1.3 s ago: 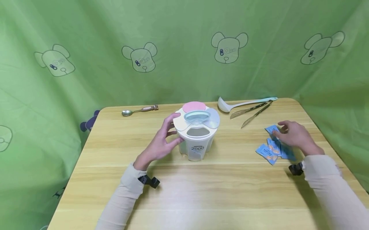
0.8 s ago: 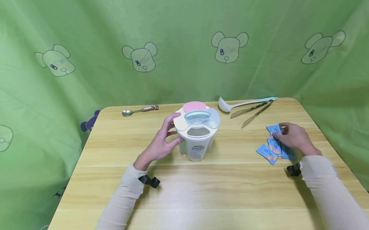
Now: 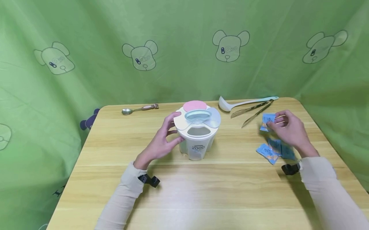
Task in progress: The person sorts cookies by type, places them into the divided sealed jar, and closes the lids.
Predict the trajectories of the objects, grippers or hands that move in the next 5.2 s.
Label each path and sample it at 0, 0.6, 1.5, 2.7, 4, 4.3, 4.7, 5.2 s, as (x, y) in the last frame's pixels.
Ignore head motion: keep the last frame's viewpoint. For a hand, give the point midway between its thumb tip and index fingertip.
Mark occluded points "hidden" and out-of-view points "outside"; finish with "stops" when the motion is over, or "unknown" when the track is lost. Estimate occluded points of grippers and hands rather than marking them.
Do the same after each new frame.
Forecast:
blue cookie packet: (268, 122) (251, 117) (219, 119) hidden hidden hidden hidden hidden
right hand: (278, 119) (263, 116) (232, 120) (223, 122) (266, 132) (267, 140) (272, 147) (268, 146)

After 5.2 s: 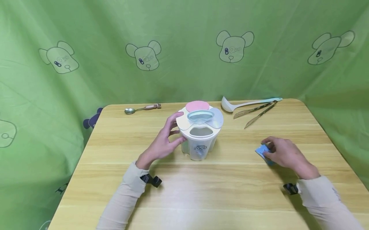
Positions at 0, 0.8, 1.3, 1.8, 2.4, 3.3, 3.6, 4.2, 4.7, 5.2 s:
blue cookie packet: (265, 153) (248, 143) (239, 131) (234, 123) (218, 120) (206, 125) hidden hidden hidden hidden
right hand: (271, 148) (256, 138) (249, 127) (248, 121) (234, 118) (221, 124) (222, 123) (239, 120) (258, 119) (273, 127)

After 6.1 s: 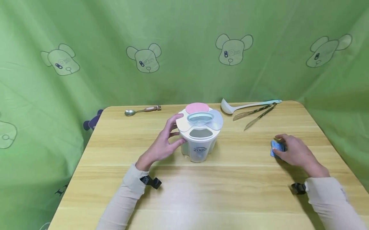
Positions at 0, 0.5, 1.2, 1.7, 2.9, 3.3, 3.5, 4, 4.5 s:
blue cookie packet: (277, 148) (276, 145) (264, 134) (255, 127) (224, 118) (210, 123) (206, 123) hidden hidden
right hand: (282, 143) (281, 141) (269, 131) (259, 125) (234, 118) (220, 123) (216, 124) (221, 126) (236, 126)

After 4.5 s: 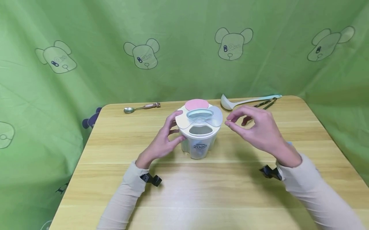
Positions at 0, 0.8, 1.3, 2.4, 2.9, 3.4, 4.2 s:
blue cookie packet: (288, 151) (288, 151) (288, 151) (287, 149) (282, 143) (272, 137) (251, 125)
right hand: (236, 122) (269, 121) (286, 128) (295, 142) (286, 138) (279, 131) (260, 122)

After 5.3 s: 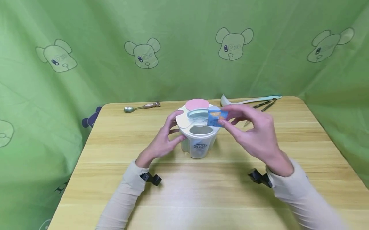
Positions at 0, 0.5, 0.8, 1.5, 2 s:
blue cookie packet: (217, 118) (201, 125) hidden hidden hidden
light teal flip lid of the jar: (199, 115) (199, 115) (199, 115) (200, 115) (199, 126)
right hand: (231, 117) (216, 123) (216, 124) (216, 111) (215, 126)

